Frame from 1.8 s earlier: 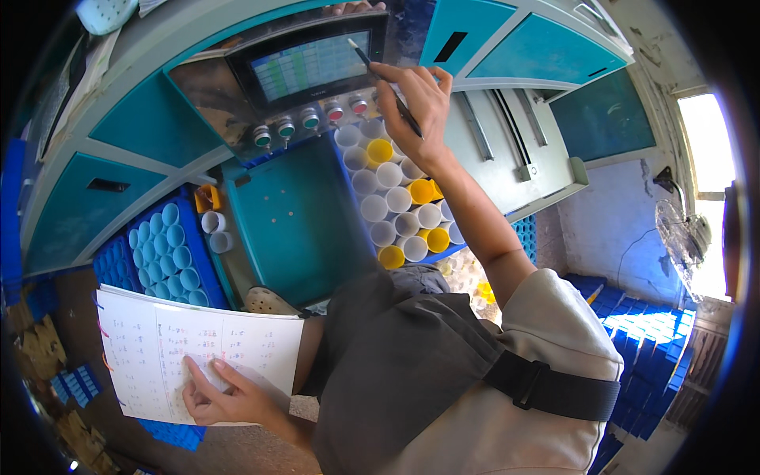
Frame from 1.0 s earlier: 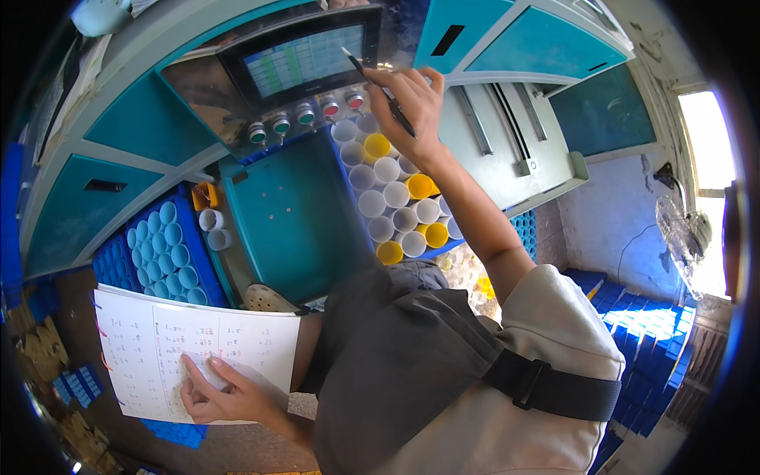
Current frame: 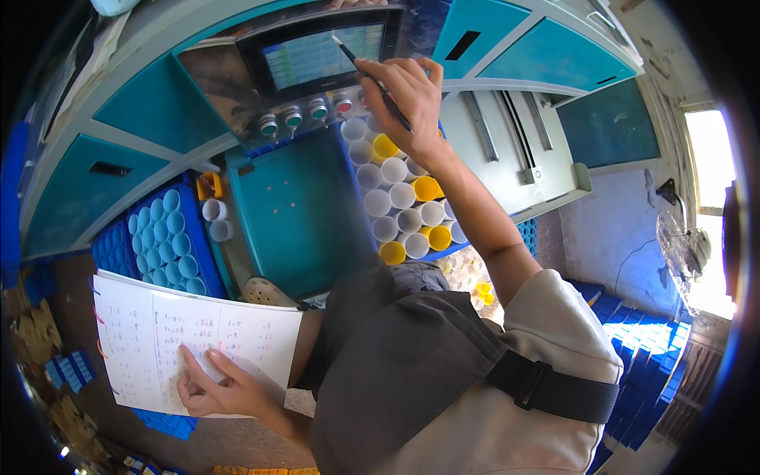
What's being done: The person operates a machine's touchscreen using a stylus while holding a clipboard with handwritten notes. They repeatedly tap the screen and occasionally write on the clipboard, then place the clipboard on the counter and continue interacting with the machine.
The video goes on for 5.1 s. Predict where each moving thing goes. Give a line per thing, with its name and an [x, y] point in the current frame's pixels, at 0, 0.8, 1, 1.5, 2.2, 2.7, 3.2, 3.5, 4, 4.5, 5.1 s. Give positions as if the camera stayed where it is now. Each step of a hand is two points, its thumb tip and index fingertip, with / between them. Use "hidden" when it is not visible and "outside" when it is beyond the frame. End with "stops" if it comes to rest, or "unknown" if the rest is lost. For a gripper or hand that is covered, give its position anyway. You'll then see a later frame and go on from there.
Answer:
black stylus pen: [374, 84] [367, 111] [378, 117] [399, 105] [403, 103] [392, 114] [390, 142] [369, 144] [356, 157] [410, 92] [287, 150]
ring-bound handwritten notebook: [194, 347] [194, 348] [194, 348] [201, 349] [203, 349] [201, 343] [197, 336] [195, 340] [190, 335] [189, 313] [199, 330]
left hand: [208, 352]/[181, 348] [207, 353]/[181, 348] [206, 353]/[181, 349] [183, 389]/[163, 415] [182, 396]/[163, 418] [178, 401]/[179, 396] [188, 407]/[191, 391] [191, 406]/[189, 388] [195, 403]/[193, 386] [216, 352]/[216, 346] [235, 374]/[232, 363]
right hand: [364, 80]/[358, 64] [362, 103]/[353, 92] [372, 114]/[367, 101] [394, 102]/[391, 89] [395, 98]/[393, 82] [380, 109]/[381, 93] [368, 131]/[364, 112] [356, 142]/[351, 120] [343, 160]/[334, 136] [373, 95]/[369, 86] [259, 166]/[244, 149]

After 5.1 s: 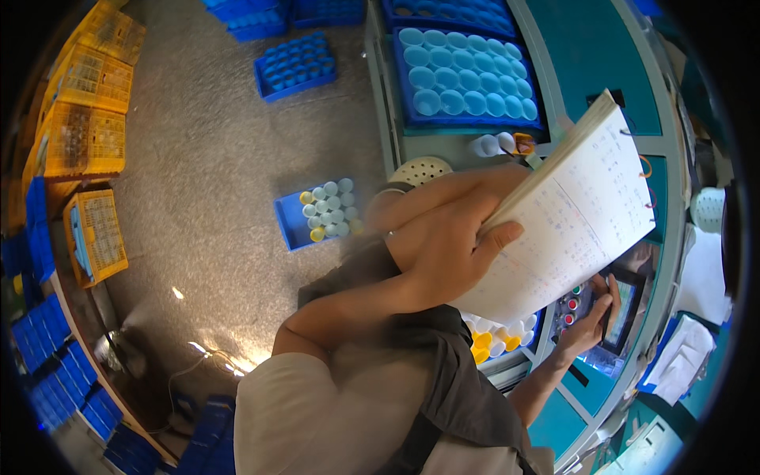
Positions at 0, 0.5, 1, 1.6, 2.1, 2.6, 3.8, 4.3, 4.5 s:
black stylus pen: [607, 313] outside hidden hidden hidden hidden hidden hidden hidden
ring-bound handwritten notebook: [564, 214] [488, 211] [457, 197] [546, 267] stops
blue clipboard with papers: [677, 359] [677, 359] [677, 359] [677, 359] [677, 346] hidden [514, 171] [515, 169] [513, 165]
yellow and green pen: [634, 392] [634, 392] [634, 392] [626, 383] [649, 399] [676, 423] [599, 293] [587, 254] [578, 253]
left hand: [514, 227]/[500, 209] [397, 197]/[393, 177] [388, 146]/[374, 127] [521, 153]/[512, 129] unknown
right hand: [608, 297]/[609, 276] outside unknown

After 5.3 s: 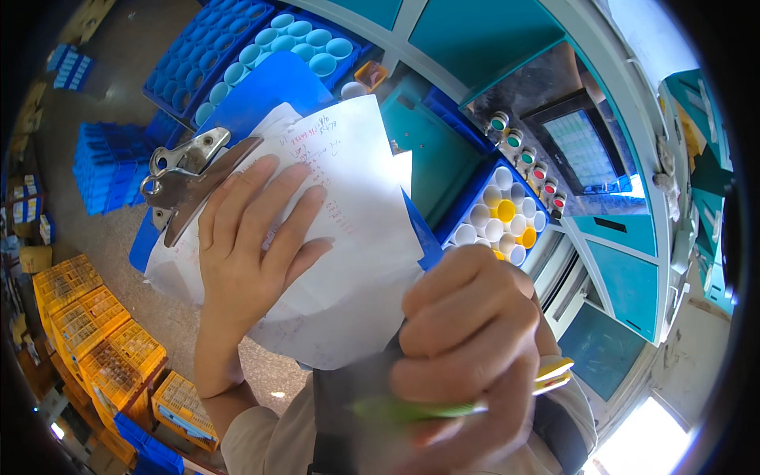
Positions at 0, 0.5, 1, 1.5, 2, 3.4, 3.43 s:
blue clipboard with papers: [291, 216] [294, 233] [297, 249] [295, 240] [291, 239] [284, 233] [284, 233]
yellow and green pen: [475, 404] [560, 413] [490, 290] [406, 180] [431, 192] [419, 231] [419, 231]
left hand: [323, 240]/[314, 194] [313, 246]/[305, 208] [300, 250]/[280, 213] [318, 251]/[310, 215] [316, 248]/[313, 213] [312, 254]/[316, 214] [312, 253]/[317, 213]
right hand: [389, 428]/outside [370, 470]/outside [343, 457]/[322, 437] [423, 208]/[390, 188] [433, 197]/[404, 219] [322, 199]/[360, 198] [322, 198]/[360, 197]

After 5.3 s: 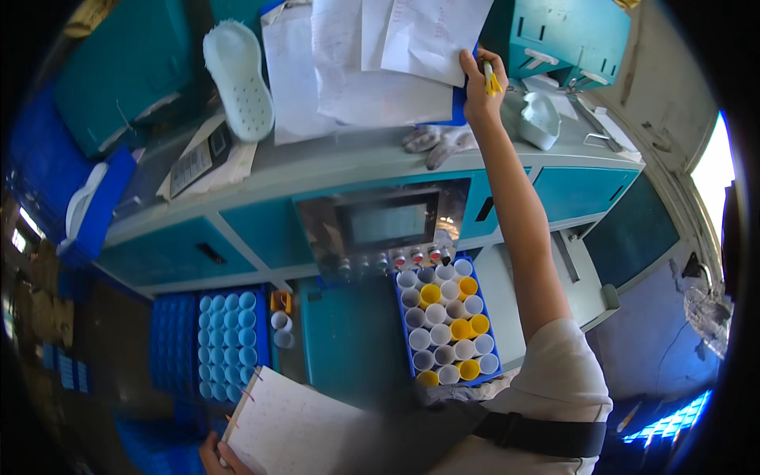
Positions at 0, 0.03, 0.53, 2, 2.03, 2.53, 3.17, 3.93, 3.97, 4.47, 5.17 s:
ring-bound handwritten notebook: [297, 427] [297, 427] [305, 420] [259, 461] [259, 461] [259, 461] [259, 461] [259, 461] [259, 461] [297, 435] [297, 433]
blue clipboard with papers: [398, 53] [403, 43] [412, 54] [282, 355] [283, 355] [286, 361] [283, 357] [434, 88] [441, 80] [425, 78] hidden
yellow and green pen: [490, 78] [493, 71] [481, 68] [371, 277] [369, 273] [372, 282] [384, 270] [522, 124] [524, 112] [489, 86] [402, 269]
left hand: [220, 441]/[208, 437] [223, 442]/[217, 439] [225, 444]/[220, 441] [304, 420]/[269, 407] [305, 421]/[270, 408] [313, 432]/[279, 418] [307, 427]/[267, 413] [179, 469]/[159, 453] [177, 467]/[163, 453] [211, 448]/[218, 432] [222, 473]/[221, 456]
right hand: [458, 57]/[467, 58] [466, 44]/[475, 46] [457, 57]/[462, 57] [312, 283]/[319, 272] [304, 285]/[323, 277] [296, 290]/[320, 286] [332, 277]/[343, 269] [487, 95]/[492, 92] [489, 85]/[497, 84] [471, 80]/[485, 75] [407, 283]/[402, 265]

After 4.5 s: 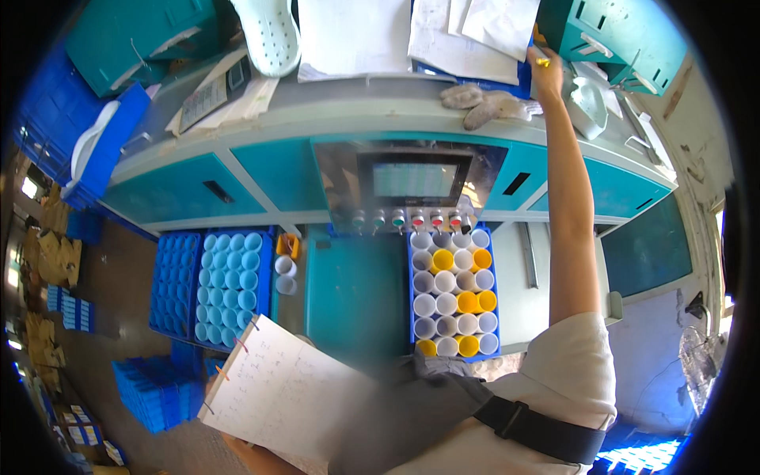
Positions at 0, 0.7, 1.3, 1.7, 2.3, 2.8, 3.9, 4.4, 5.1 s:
yellow and green pen: [540, 59] [421, 231] [403, 221] [403, 217] [418, 222] [428, 220] [448, 217] [443, 223] [437, 218]
left hand: [198, 396]/[208, 379] [207, 424]/[208, 404] [234, 431]/[232, 416] [233, 423]/[234, 411] [232, 425]/[232, 408] [231, 425]/[232, 407] [230, 425]/[228, 407] [232, 423]/[232, 402] [235, 425]/[233, 403]
right hand: [522, 48]/[538, 47] [424, 248]/[421, 227] [396, 231]/[398, 216] [399, 221]/[398, 212] [417, 226]/[414, 218] [422, 220]/[423, 211] [444, 219]/[444, 212] [441, 223]/[441, 216] [433, 220]/[434, 211]

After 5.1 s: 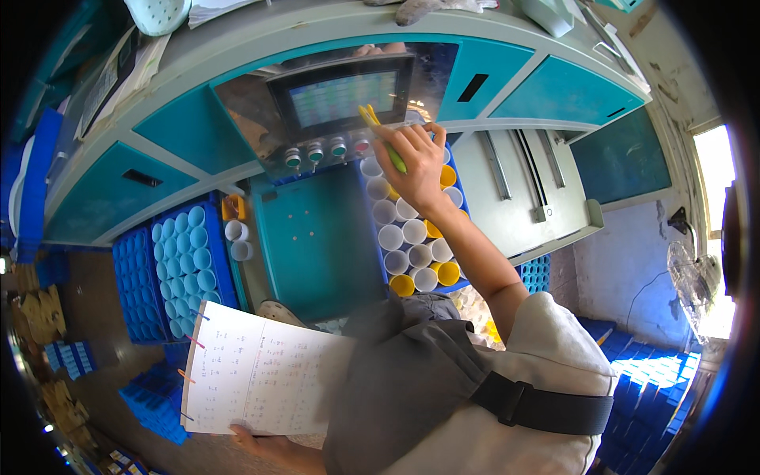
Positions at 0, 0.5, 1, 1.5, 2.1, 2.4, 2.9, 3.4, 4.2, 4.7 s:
ring-bound handwritten notebook: [264, 372] [265, 373] [267, 370] [266, 376] [264, 369] [263, 368] [260, 368] [219, 344] [200, 357] [199, 354]
yellow and green pen: [382, 138] [376, 139] [364, 139] [365, 140] [334, 130] [335, 143] [342, 314] [289, 292] [278, 306] [260, 262]
left hand: [230, 426]/[223, 399] [230, 426]/[227, 402] [230, 421]/[227, 395] [232, 425]/[227, 399] [230, 424]/[226, 402] [237, 425]/[228, 404] [221, 416]/[223, 399] [239, 425]/[235, 410] [234, 366]/[203, 368] [246, 353]/[215, 358]
right hand: [378, 141]/[376, 130] [369, 146]/[369, 134] [358, 149]/[358, 134] [359, 143]/[359, 135] [328, 143]/[326, 126] [329, 159]/[324, 141] [329, 333]/[316, 324] [271, 315]/[262, 307] [270, 333]/[263, 321] [273, 288]/[252, 272]

